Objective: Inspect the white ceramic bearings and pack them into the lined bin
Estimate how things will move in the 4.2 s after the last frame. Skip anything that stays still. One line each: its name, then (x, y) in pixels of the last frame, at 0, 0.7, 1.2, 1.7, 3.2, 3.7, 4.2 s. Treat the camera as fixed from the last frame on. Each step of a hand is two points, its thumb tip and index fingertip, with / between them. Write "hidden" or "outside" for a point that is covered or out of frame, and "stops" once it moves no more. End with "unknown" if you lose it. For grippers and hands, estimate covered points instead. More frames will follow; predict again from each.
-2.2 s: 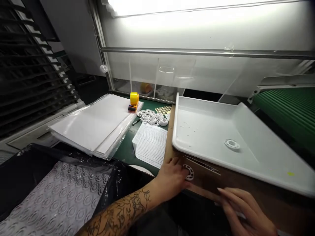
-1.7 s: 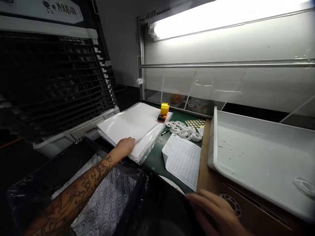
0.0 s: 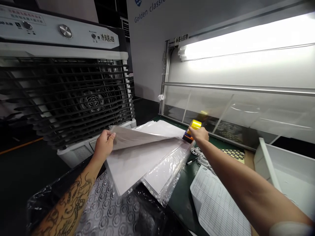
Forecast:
white plastic-wrapped sheet: (140, 138) (138, 135) (128, 152) outside outside outside outside
left hand: (114, 132)/(112, 135) (116, 126)/(115, 129) (88, 129)/(82, 132) (60, 141)/(54, 139) (103, 209)/(103, 200) (108, 195)/(107, 195) (101, 181)/(97, 178)
right hand: (191, 128)/(196, 130) (161, 143)/(163, 136) unknown

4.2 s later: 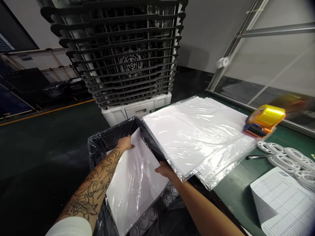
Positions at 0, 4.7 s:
white plastic-wrapped sheet: (134, 180) (169, 178)
left hand: (134, 141)/(131, 138) outside

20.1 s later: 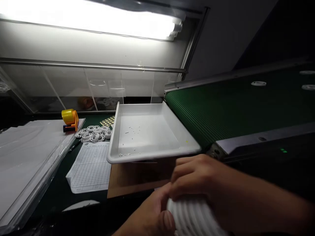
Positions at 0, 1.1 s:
stack of white ceramic bearings: (193, 217) (149, 211)
left hand: outside/(187, 201) (167, 228)/(153, 195)
right hand: (214, 145)/(219, 155) (160, 210)/(152, 196)

